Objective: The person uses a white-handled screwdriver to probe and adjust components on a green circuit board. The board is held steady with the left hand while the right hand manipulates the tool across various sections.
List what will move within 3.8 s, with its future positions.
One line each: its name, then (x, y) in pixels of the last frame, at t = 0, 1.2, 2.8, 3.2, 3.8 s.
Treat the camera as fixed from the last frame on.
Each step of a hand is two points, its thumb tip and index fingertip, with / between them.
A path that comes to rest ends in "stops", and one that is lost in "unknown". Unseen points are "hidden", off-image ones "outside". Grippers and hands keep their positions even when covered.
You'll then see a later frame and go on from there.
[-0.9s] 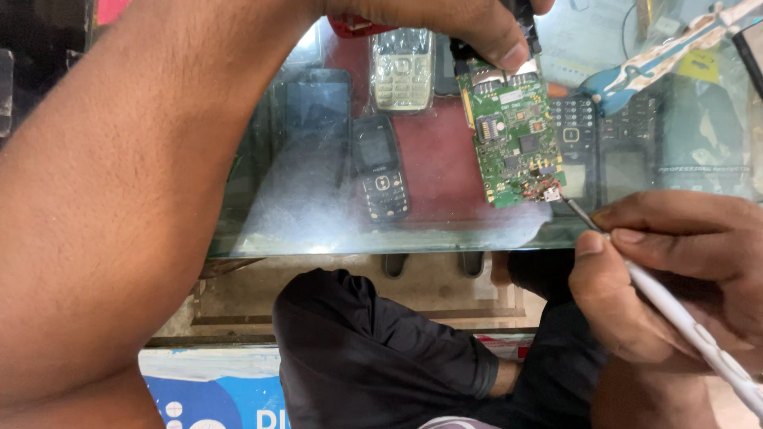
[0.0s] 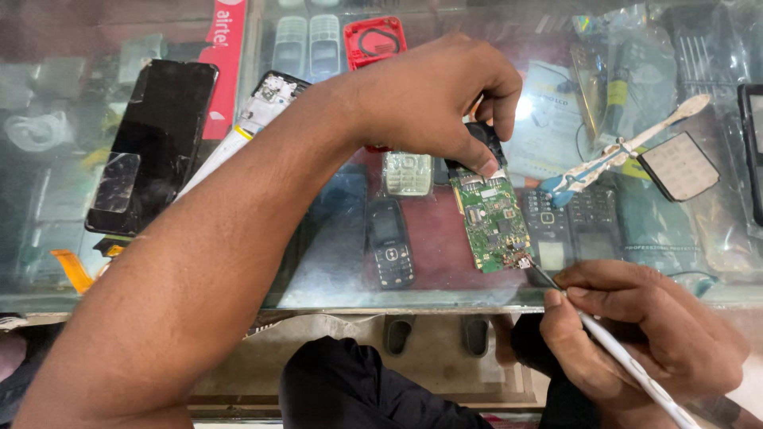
white-handled screwdriver: (615, 349) (633, 331) (657, 228) (619, 190) (596, 80)
left hand: (486, 175)/(492, 133) (499, 146)/(501, 98) unknown
right hand: (566, 308)/(597, 321) (567, 271)/(600, 273) (635, 191)/(615, 210) (592, 149)/(572, 182) (559, 108)/(569, 98)

